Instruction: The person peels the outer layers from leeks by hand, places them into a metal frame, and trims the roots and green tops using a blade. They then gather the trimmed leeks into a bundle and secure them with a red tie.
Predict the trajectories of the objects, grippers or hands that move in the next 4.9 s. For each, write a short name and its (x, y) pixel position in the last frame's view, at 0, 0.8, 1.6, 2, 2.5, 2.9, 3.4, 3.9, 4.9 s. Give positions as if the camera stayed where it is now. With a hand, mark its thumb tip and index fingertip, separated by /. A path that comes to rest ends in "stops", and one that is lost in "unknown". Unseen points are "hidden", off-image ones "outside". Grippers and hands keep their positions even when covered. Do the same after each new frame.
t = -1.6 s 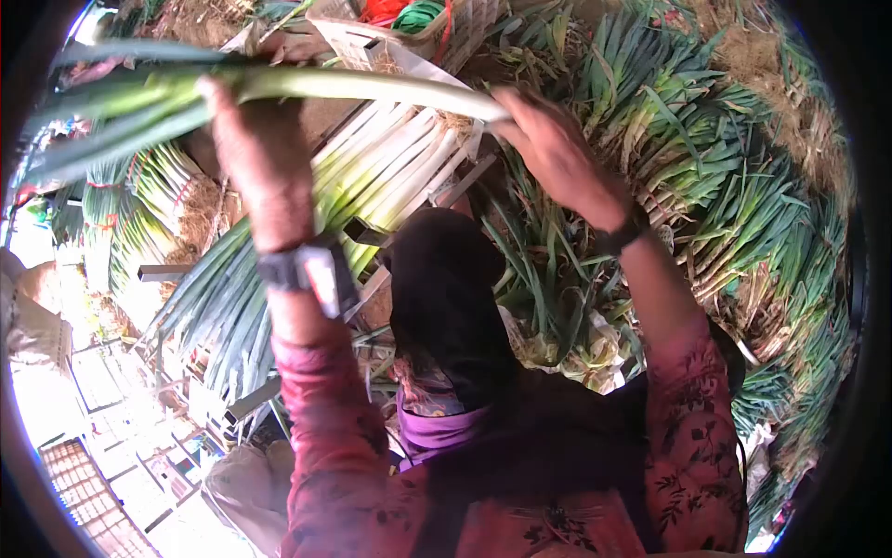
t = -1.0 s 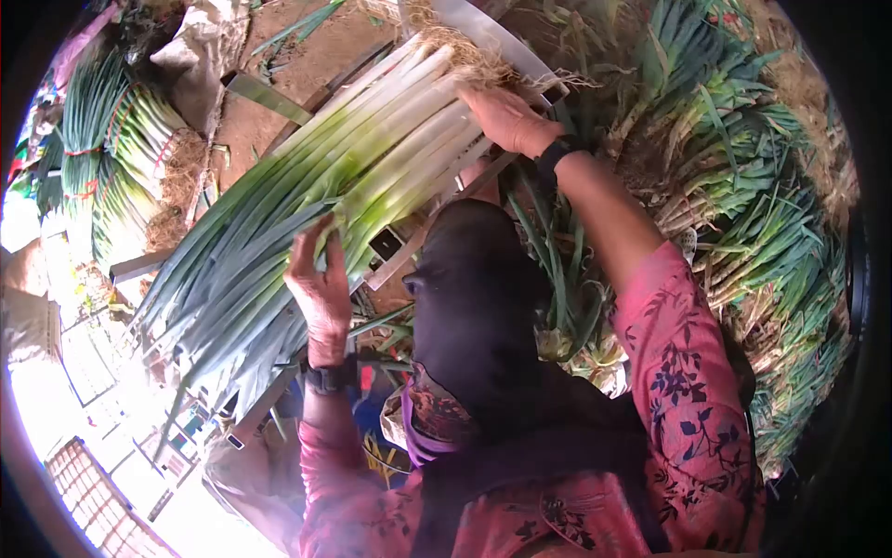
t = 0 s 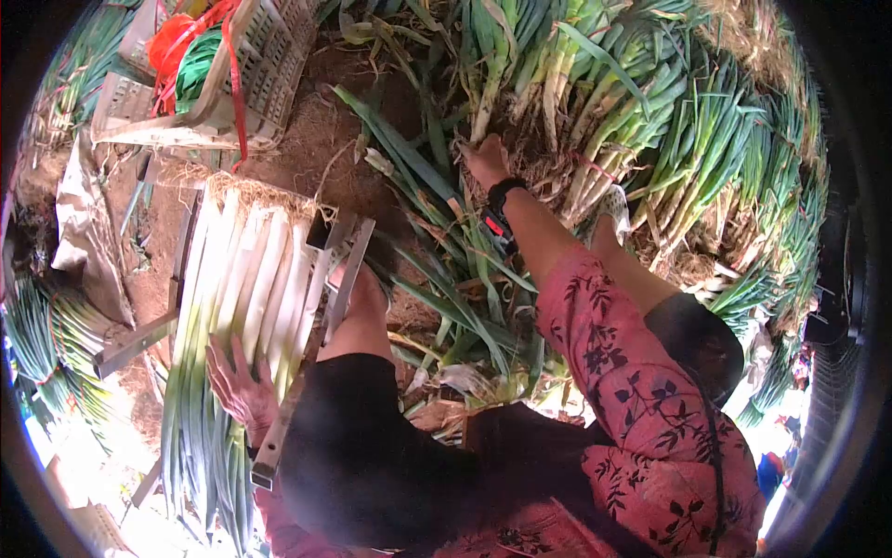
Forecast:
thick leek with broad leaves: (492, 77) (695, 352) (829, 369) (798, 231) (830, 407) hidden (837, 365) (729, 355) (705, 442)
left hand: (258, 354)/(231, 334) outside/(173, 513) (748, 460)/(761, 427) (630, 417)/(629, 372) (769, 414)/(787, 327) (761, 491)/(778, 434) unknown
right hand: (461, 142)/(480, 138) (570, 421)/(559, 397) (606, 444)/(623, 405) (654, 347)/(666, 322) (650, 490)/(648, 467) (655, 457)/(674, 437) (650, 415)/(676, 383) (685, 385)/(692, 354) (620, 421)/(635, 392)

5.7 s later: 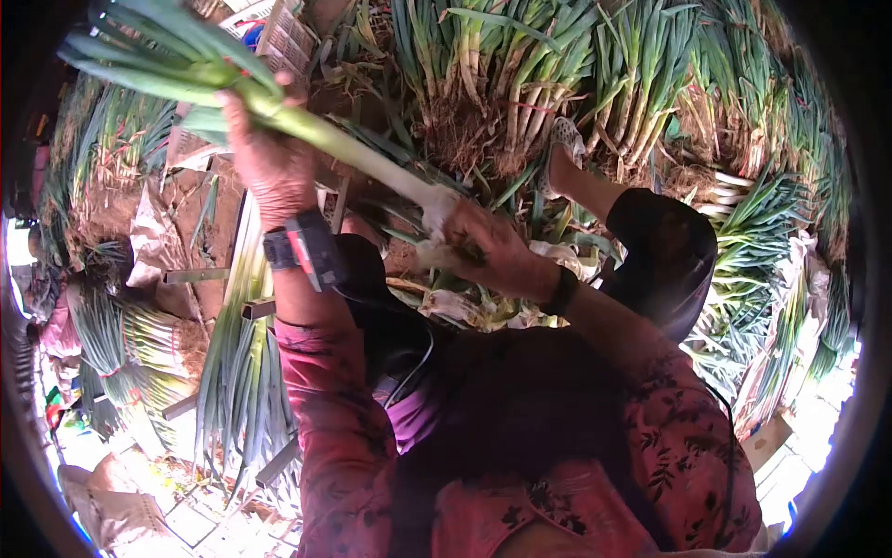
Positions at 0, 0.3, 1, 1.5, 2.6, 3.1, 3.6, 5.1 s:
thick leek with broad leaves: (268, 109) (251, 126) (250, 156) (222, 159) (198, 325) (222, 303) (238, 271) hidden
left hand: (220, 99)/(245, 66) (190, 105)/(216, 72) (167, 144)/(203, 113) (159, 159)/(186, 127) (186, 439)/(181, 420) (215, 346)/(232, 339) (232, 300)/(221, 290) (326, 171)/(334, 148)
right hand: (451, 257)/(457, 234) (493, 260)/(492, 248) (473, 261)/(477, 255) (410, 224)/(401, 187) (220, 216)/(205, 215) (238, 198)/(230, 198) (249, 212)/(251, 211) (431, 263)/(423, 243)

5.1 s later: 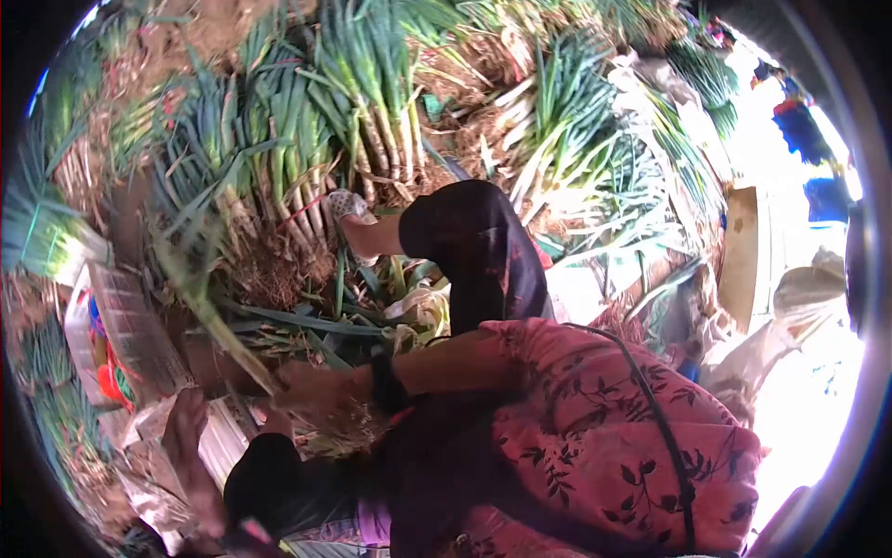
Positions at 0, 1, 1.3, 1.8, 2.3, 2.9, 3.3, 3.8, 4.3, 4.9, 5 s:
slender leek with bent leaves: (209, 318) (164, 276) (173, 273) (165, 312) (183, 308) (198, 300) (228, 304) (182, 338) (183, 300) (144, 284) (142, 284)
left hand: (178, 424)/(177, 398) (184, 335)/(174, 335) (200, 302)/(171, 300) (182, 310)/(169, 325) (195, 314)/(176, 320) (208, 305)/(199, 308) (306, 309)/(290, 302) (147, 334)/(153, 333) (195, 336)/(209, 323) (258, 335)/(251, 312) (293, 353)/(292, 336)
right hand: (289, 421)/(276, 411) (316, 364)/(295, 336) (315, 353)/(301, 322) (321, 352)/(301, 320) (310, 360)/(290, 332) (323, 341)/(302, 318) (317, 338)/(300, 319) (320, 351)/(311, 358) (318, 349)/(306, 341) (323, 349)/(300, 366) (322, 356)/(304, 372)

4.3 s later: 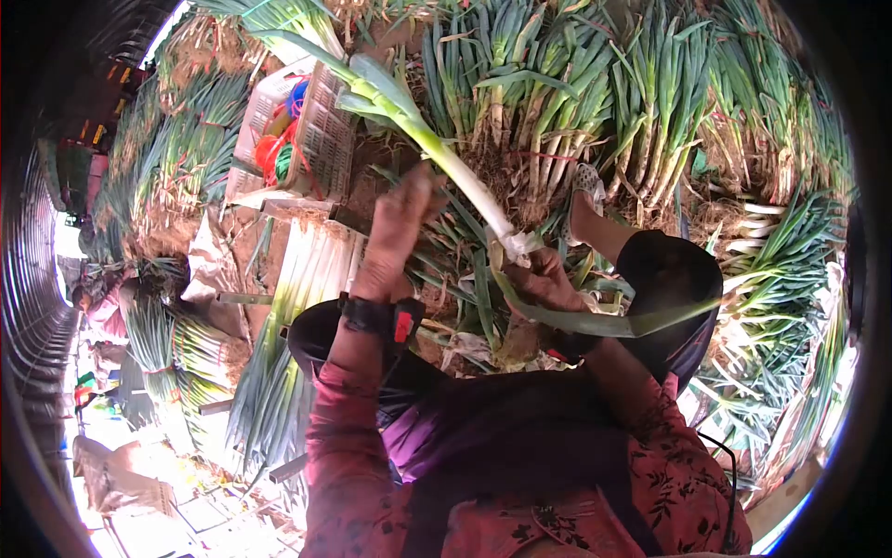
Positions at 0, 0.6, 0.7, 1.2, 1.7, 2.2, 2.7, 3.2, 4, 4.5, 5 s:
slender leek with bent leaves: (429, 144) (425, 103) (414, 103) (333, 160) (323, 171) (356, 173) (278, 179) (296, 197) (280, 339) hidden hidden
left hand: (428, 179)/(443, 179) (483, 224)/(494, 203) (491, 261)/(503, 247) (298, 151)/(353, 131) (277, 164)/(337, 155) (293, 163)/(366, 168) (227, 175)/(275, 147) (259, 173)/(281, 164) (238, 432)/(241, 425) (244, 307)/(249, 304) (551, 202)/(557, 192)
right hand: (512, 275)/(506, 260) (538, 282)/(502, 277) (533, 287)/(503, 285) (426, 275)/(432, 246) (404, 229)/(393, 238) (416, 237)/(417, 237) (535, 300)/(532, 288) (411, 302)/(416, 289) (295, 241)/(291, 240) (513, 241)/(509, 222) (724, 390)/(719, 393)

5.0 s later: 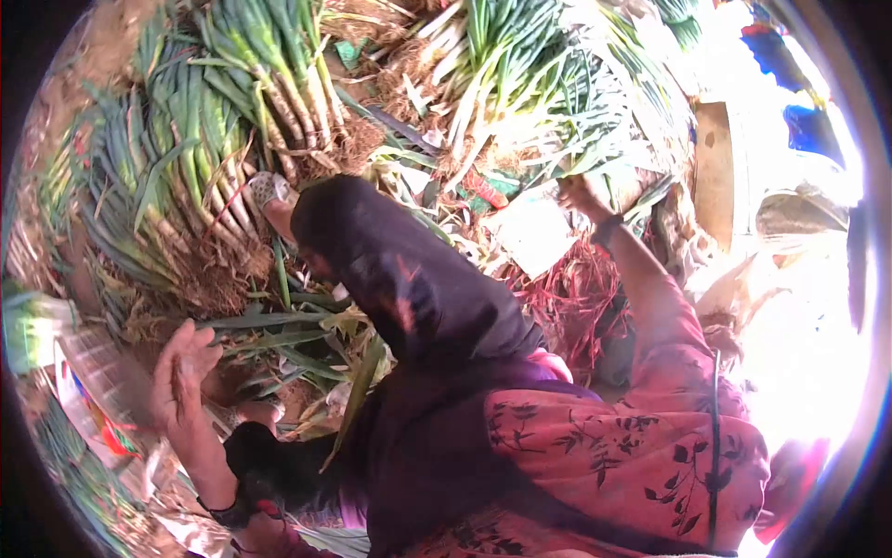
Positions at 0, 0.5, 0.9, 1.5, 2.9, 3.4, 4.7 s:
bunch of peeled leeks: (488, 77) (488, 77) (488, 77) (479, 87) (470, 63) (410, 28) (94, 315)
left hand: (177, 358)/(181, 326) (222, 264)/(228, 261) (240, 287)/(245, 290) (257, 303)/(260, 303) (234, 153)/(238, 156) outside/(392, 4) (274, 202)/(274, 203)
right hand: (556, 178)/(554, 184) (463, 159)/(469, 160) (483, 121)/(489, 122) (477, 99)/(491, 103) (465, 79)/(448, 81) (429, 84)/(385, 95) (517, 127)/(516, 132)

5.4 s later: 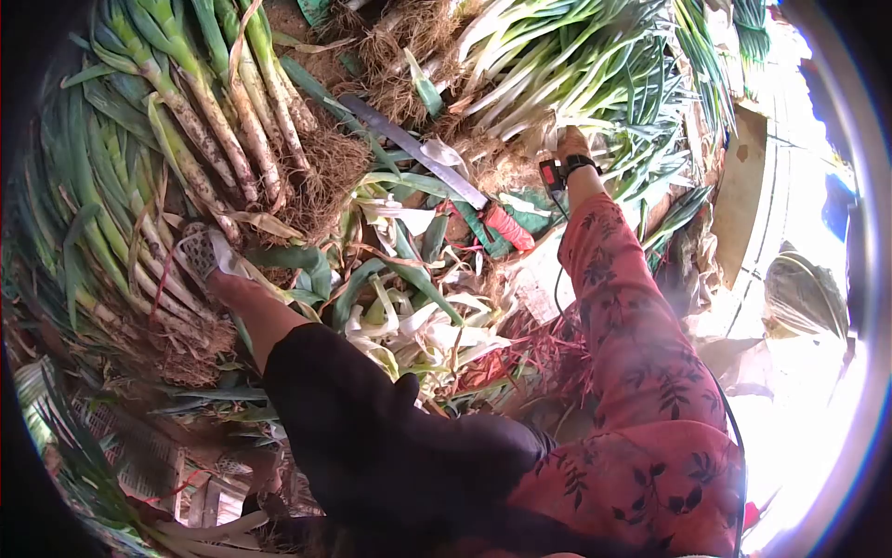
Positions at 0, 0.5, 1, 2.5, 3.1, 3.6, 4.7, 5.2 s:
bunch of peeled leeks: (146, 527) (151, 530) (150, 545) outside outside (229, 474) (256, 450) (249, 462)
handful of peeled leeks: hidden hidden hidden (681, 267) hidden (220, 496) (231, 455) (244, 448)
left hand: (223, 261)/(222, 256) (221, 267)/(221, 262) (212, 302)/(212, 293) outside outside/(166, 537) (224, 485)/(217, 458) (240, 458)/(240, 430) (238, 473)/(244, 440)
right hand: (547, 148)/(561, 129) (555, 140)/(563, 131) (577, 174)/(577, 160) (671, 284)/(662, 272) unknown

